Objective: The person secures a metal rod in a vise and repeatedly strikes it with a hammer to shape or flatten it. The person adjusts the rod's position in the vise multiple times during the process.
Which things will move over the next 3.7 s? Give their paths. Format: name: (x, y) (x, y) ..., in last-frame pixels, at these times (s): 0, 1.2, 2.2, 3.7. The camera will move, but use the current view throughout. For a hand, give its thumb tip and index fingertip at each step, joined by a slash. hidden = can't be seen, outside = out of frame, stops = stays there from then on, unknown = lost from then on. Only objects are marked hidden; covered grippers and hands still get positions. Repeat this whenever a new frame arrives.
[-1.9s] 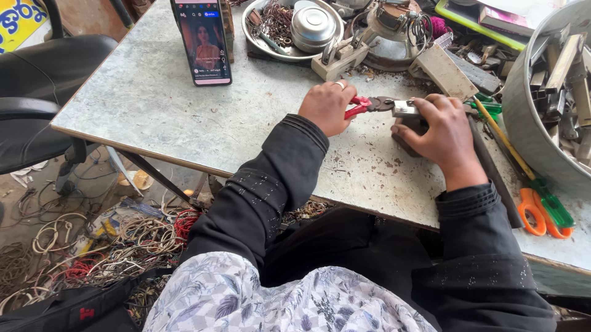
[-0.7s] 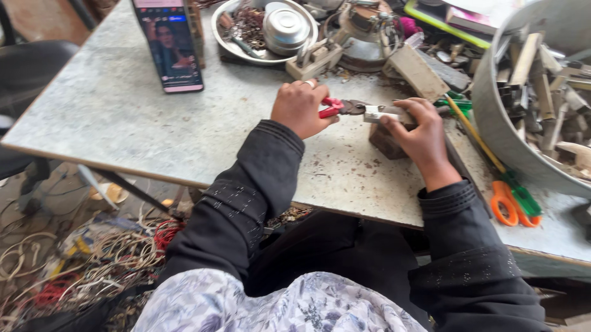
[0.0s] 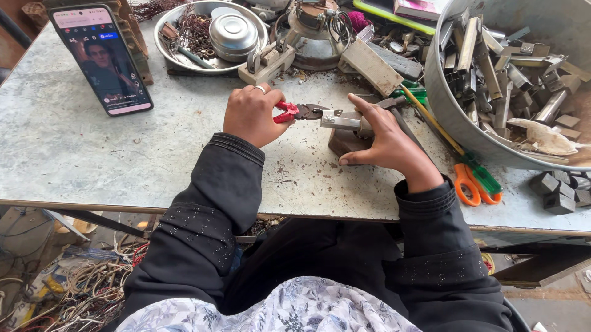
red-handled pliers: (294, 112) (283, 103) (274, 101) (269, 102)
silver square metal bar with bracket: (344, 122) (331, 109) (327, 104) (322, 102)
claw hammer: (409, 132) (409, 132) (415, 147) (400, 151)
left hand: (294, 119)/(278, 106) (277, 110)/(264, 95) (268, 107)/(259, 96) (263, 107)/(251, 103)
right hand: (341, 167)/(350, 95) (325, 136)/(341, 93) (420, 169)/(433, 142) (384, 180)/(394, 149)

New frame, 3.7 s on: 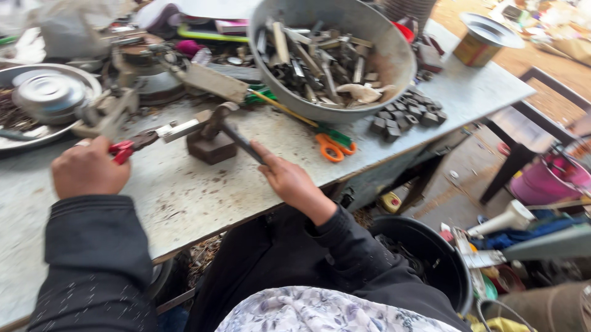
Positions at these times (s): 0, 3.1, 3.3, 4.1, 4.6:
left hand: (123, 155)/(106, 156) (133, 149)/(126, 152) (132, 152)/(123, 155) (125, 160)/(118, 168) (125, 163)/(114, 166)

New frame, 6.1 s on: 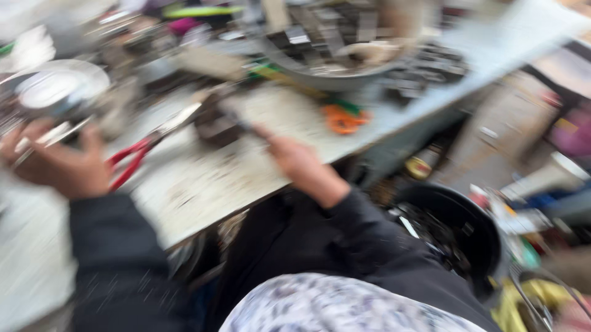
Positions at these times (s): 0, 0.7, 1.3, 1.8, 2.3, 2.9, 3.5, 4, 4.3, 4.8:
silver square metal bar with bracket: (183, 117) (183, 117) (183, 117) (183, 117) (177, 127) (178, 125) (174, 124) stops
left hand: (89, 145)/(50, 134) (31, 134)/outside (41, 134)/outside (108, 140)/(73, 125) (149, 156)/(145, 164) (155, 168)/(153, 181) (155, 170)/(152, 181) (154, 169)/(149, 177) stops
right hand: (270, 151)/(259, 127) (264, 146)/(257, 119) (265, 146)/(259, 118) (276, 153)/(266, 128) (262, 158)/(254, 127) stops

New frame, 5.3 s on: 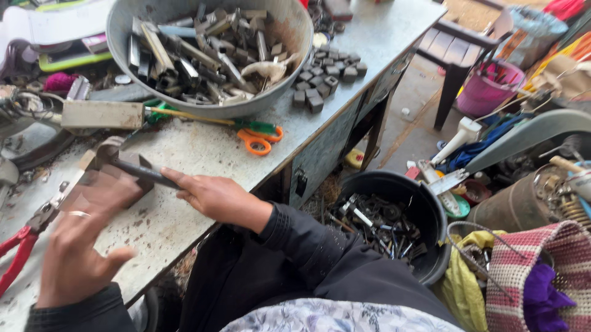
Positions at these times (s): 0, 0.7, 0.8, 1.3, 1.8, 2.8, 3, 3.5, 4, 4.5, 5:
red-handled pliers: (25, 238) (28, 232) (27, 235) (27, 236) (30, 239) (25, 235) (17, 231) (23, 224) (25, 226) (26, 225) (23, 230)
left hand: (108, 252)/(97, 225) (55, 234)/(33, 257) (61, 235)/(39, 257) (62, 238)/(17, 236) (58, 234)/(18, 237) (48, 234)/(23, 244) (40, 235)/(13, 241) (41, 235)/(9, 243) (36, 235)/(10, 242) (37, 235)/(12, 242) (37, 233)/(16, 240)

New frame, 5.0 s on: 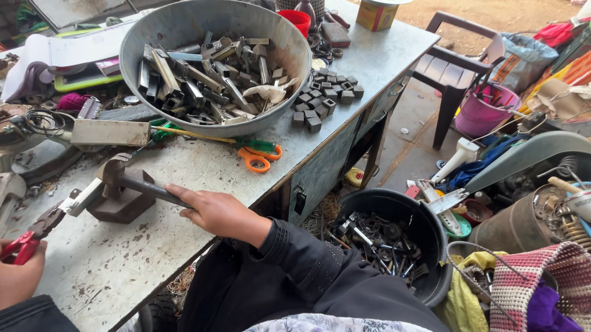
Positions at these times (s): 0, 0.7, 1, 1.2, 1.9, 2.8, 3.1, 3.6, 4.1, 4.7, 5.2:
left hand: (45, 241)/(24, 248) (41, 244)/(21, 251) (39, 246)/(19, 252) (38, 246)/(19, 251) (29, 249)/(13, 253) (35, 247)/(13, 252) (37, 247)/(16, 251) (42, 247)/(16, 251) (39, 248)/(13, 253) stops

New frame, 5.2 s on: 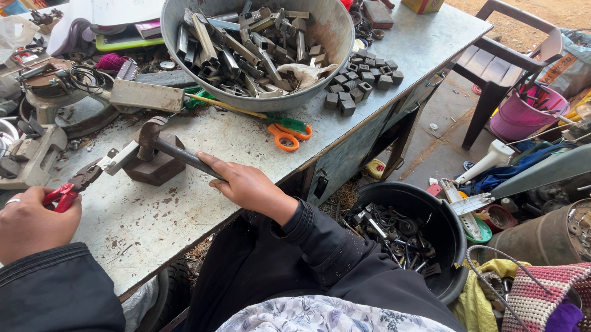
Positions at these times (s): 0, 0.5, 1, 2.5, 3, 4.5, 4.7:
left hand: (73, 200)/(50, 203) (72, 190)/(58, 197) (74, 194)/(53, 194) (78, 196)/(58, 195) stops

